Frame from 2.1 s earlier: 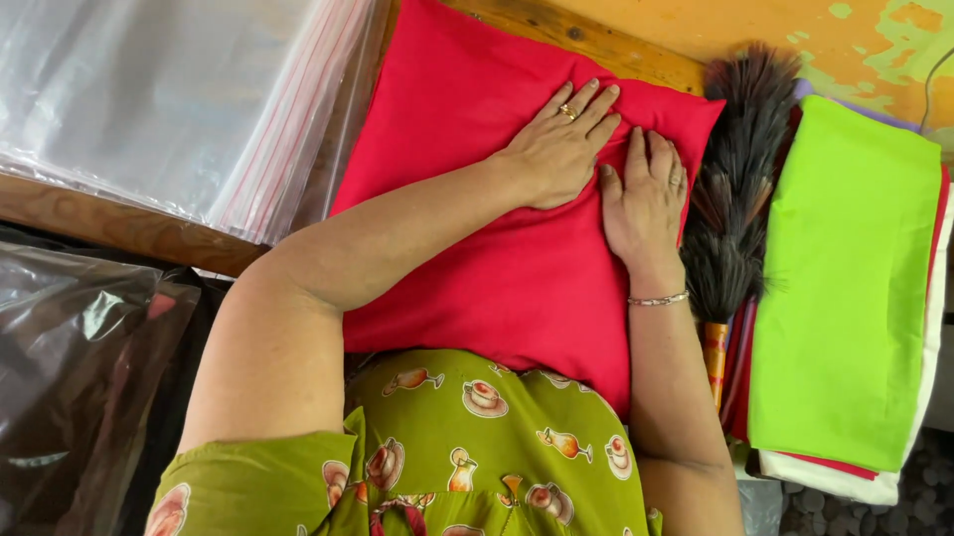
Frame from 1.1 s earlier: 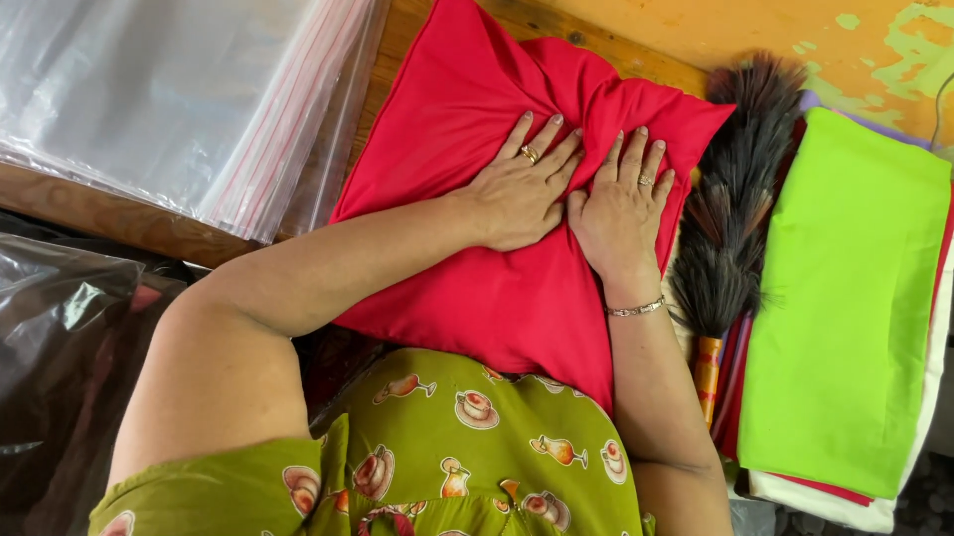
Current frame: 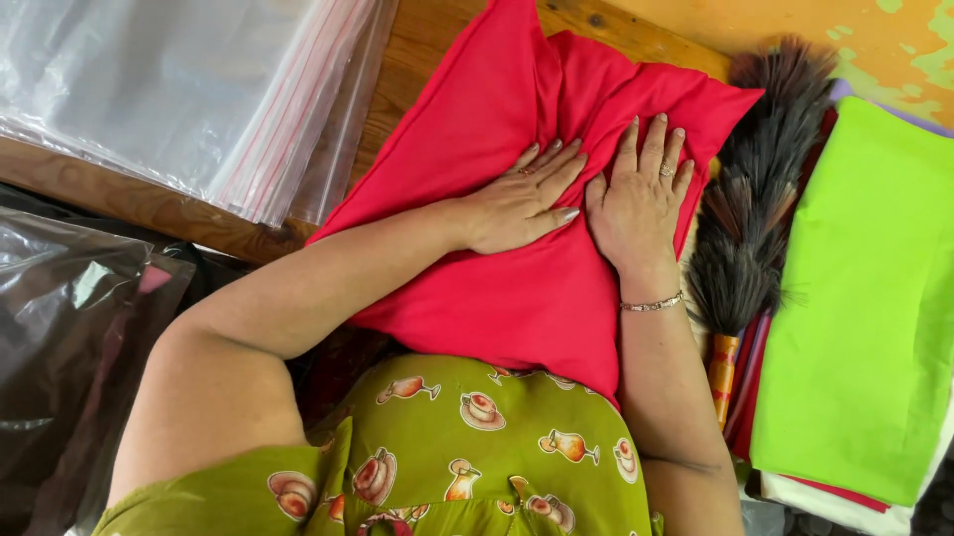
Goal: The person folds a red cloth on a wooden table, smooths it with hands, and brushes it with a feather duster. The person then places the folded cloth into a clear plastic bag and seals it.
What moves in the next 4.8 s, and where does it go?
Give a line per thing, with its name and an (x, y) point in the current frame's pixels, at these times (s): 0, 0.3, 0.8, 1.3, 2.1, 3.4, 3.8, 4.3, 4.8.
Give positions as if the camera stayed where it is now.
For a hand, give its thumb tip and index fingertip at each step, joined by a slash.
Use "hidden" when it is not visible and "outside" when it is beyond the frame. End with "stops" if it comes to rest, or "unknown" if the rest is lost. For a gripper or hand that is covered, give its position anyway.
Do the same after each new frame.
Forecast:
red cushion: (529, 208) (526, 180) (518, 185) (526, 179) (525, 184) (519, 179) (516, 184) stops
left hand: (575, 209)/(589, 151) (574, 131)/(580, 86) (510, 148)/(503, 92) (542, 134)/(520, 62) (522, 132)/(506, 73) (535, 151)/(496, 77) (538, 155)/(502, 88) (598, 151)/(598, 104) (477, 47)/(440, 41)

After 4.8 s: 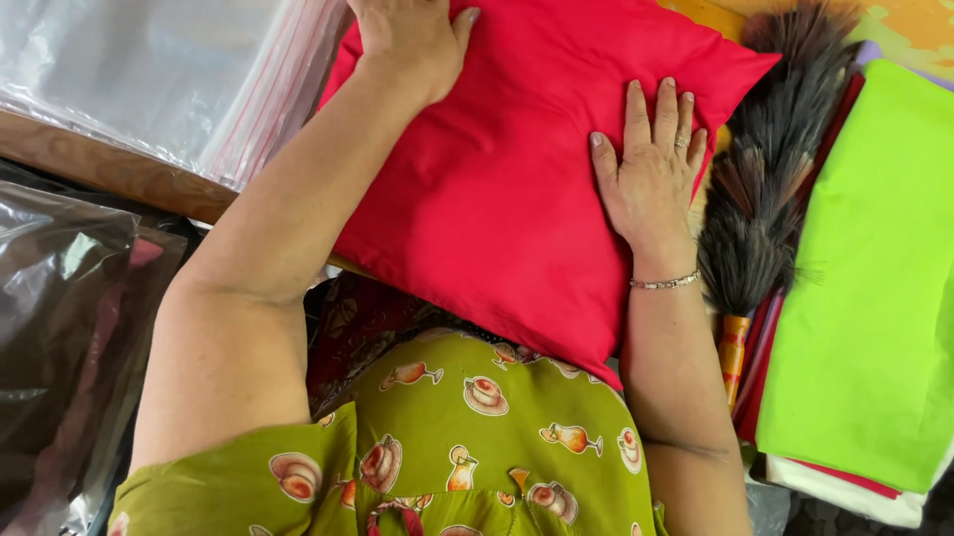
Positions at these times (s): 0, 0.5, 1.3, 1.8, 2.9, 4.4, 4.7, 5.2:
red cushion: (519, 161) (517, 163) (542, 127) (541, 150) (537, 158) (518, 158) (515, 155) (524, 150)
left hand: (475, 7)/(437, 3) (538, 168)/(519, 86) (565, 226)/(571, 149) (555, 180)/(553, 141) (598, 113)/(639, 15) (603, 74)/(571, 49) (588, 80)/(584, 26) (594, 75)/(592, 11)
right hand: (598, 135)/(637, 84) (620, 148)/(694, 102) (556, 271)/(568, 248) (633, 276)/(639, 261) (571, 96)/(602, 24) (652, 52)/(684, 32) (583, 69)/(571, 56) (598, 59)/(633, 3)

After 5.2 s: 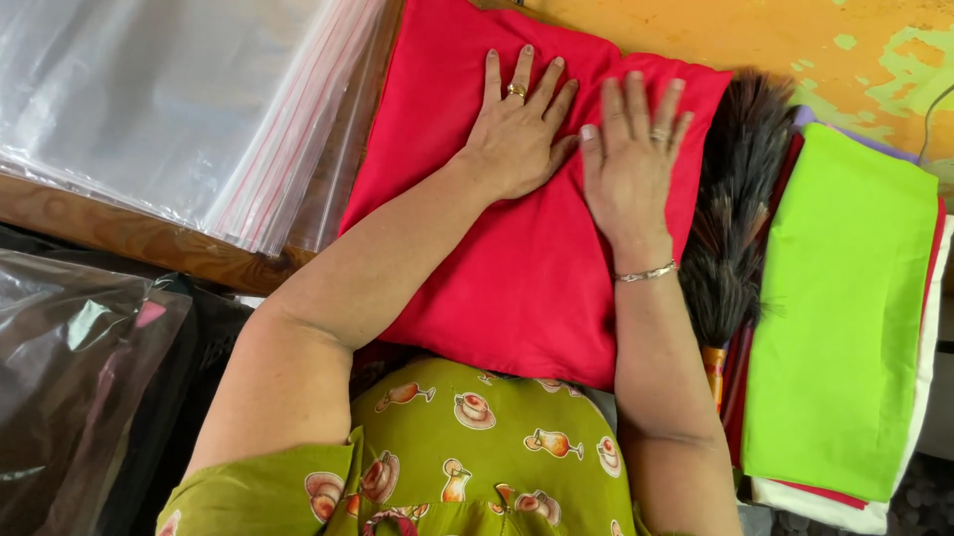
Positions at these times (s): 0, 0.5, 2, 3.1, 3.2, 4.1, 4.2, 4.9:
red cushion: (519, 201) (522, 199) (530, 200) (534, 195) (543, 187) (555, 184) (566, 175) (558, 186)
left hand: (581, 137)/(575, 81) (532, 80)/(500, 22) (558, 140)/(564, 85) (591, 227)/(617, 179) (595, 249)/(592, 234) (539, 318)/(535, 271) (559, 336)/(558, 270) (560, 282)/(565, 236)
right hand: (585, 124)/(613, 78) (628, 124)/(669, 88) (540, 289)/(563, 230) (571, 291)/(589, 257) (587, 290)/(624, 249) (599, 325)/(610, 299) (584, 331)/(587, 306) (582, 282)/(578, 246)

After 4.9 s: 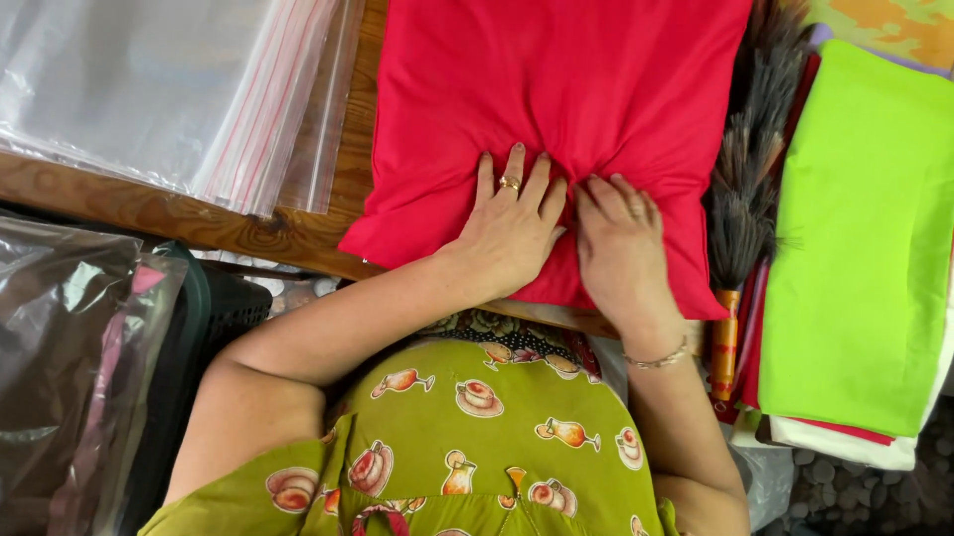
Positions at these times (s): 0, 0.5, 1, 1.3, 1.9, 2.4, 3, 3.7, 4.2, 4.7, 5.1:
red cushion: (552, 127) (552, 136) (550, 133) (547, 138) (525, 151) (507, 161) (512, 163) (519, 161) (518, 169) stops
left hand: (560, 229)/(562, 181) (547, 247)/(558, 188) (547, 251)/(551, 203) (544, 252)/(558, 192) (520, 254)/(500, 223) (571, 207)/(592, 156) (567, 217)/(587, 164) (564, 203)/(569, 165) (567, 213)/(575, 167) stops
right hand: (582, 227)/(576, 191) (584, 237)/(602, 213) (602, 226)/(609, 208) (564, 231)/(572, 207) (565, 275)/(558, 240) (611, 210)/(621, 173) (596, 171)/(606, 137) (585, 192)/(601, 171) (604, 179)/(626, 157) (582, 169)/(590, 133) (600, 148)/(622, 103)

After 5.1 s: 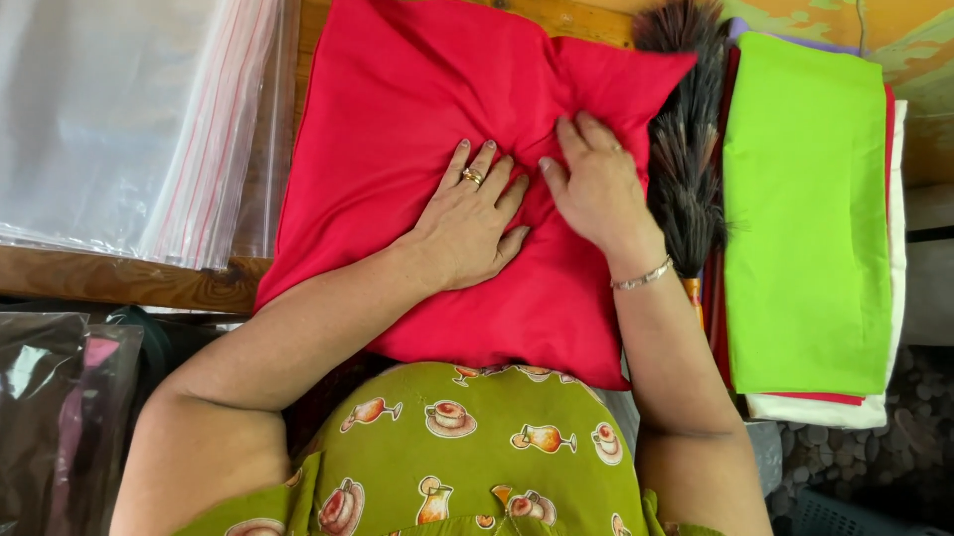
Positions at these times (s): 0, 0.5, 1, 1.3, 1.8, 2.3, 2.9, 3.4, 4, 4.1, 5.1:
red cushion: (470, 191) (468, 190) (469, 186) (474, 170) (498, 154) (493, 151) (489, 151) (470, 157) (485, 165) (484, 164) (484, 153)
feather duster: (686, 171) (686, 171) (686, 171) (686, 161) (774, 149) (708, 173) (630, 149) (658, 144) (691, 185) (695, 192) (602, 160)
left hand: (528, 230)/(524, 174) (529, 232)/(531, 172) (524, 227)/(526, 175) (512, 158)/(511, 154) (530, 201)/(507, 113) (503, 224)/(472, 150) (506, 226)/(475, 156) (478, 200)/(428, 115) (513, 223)/(469, 138) (514, 227)/(472, 142) (506, 228)/(474, 155)
right hand: (546, 160)/(562, 115) (561, 130)/(591, 100) (542, 186)/(567, 135) (663, 237)/(718, 202) (744, 257)/(771, 214) (725, 258)/(729, 218) (673, 229)/(665, 181) (693, 222)/(695, 181) (712, 269)/(719, 231) (712, 270)/(714, 229) (648, 261)/(647, 214)

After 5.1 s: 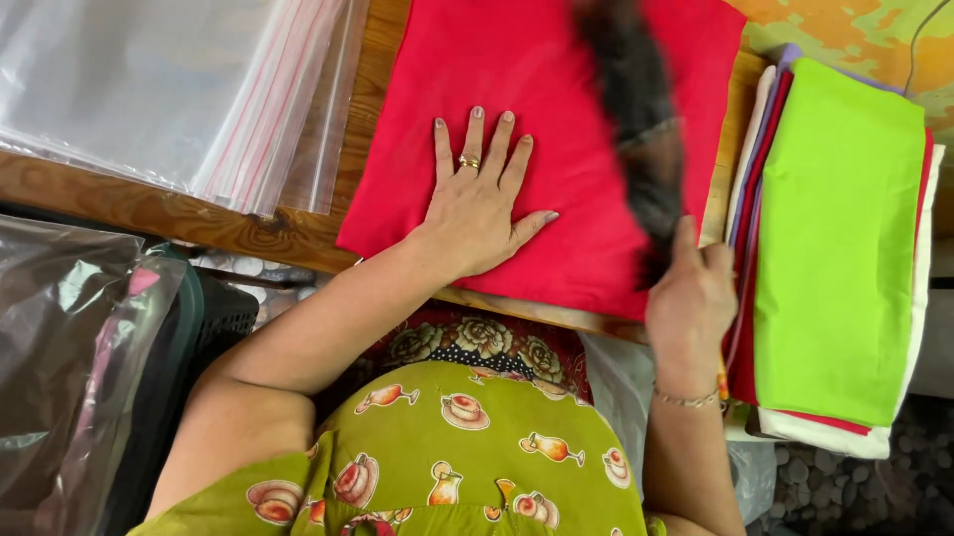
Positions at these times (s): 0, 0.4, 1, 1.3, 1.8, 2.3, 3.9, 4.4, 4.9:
red cushion: (540, 137) (533, 149) (516, 158) (513, 165) (498, 165) (531, 168) (539, 166) stops
feather duster: (651, 161) (737, 181) (729, 181) stops
left hand: (552, 213)/(528, 138) (550, 222)/(520, 148) (616, 161)/(601, 93) (568, 132)/(558, 81) (575, 132)/(574, 71) (571, 142)/(569, 80) (513, 193)/(497, 124) (455, 115)/(429, 68) (267, 77)/(209, 7)
right hand: (679, 266)/(685, 221) (693, 219)/(711, 223) (648, 236)/(668, 250) (636, 278)/(651, 276) (575, 177)/(618, 133) (661, 158)/(671, 137) unknown

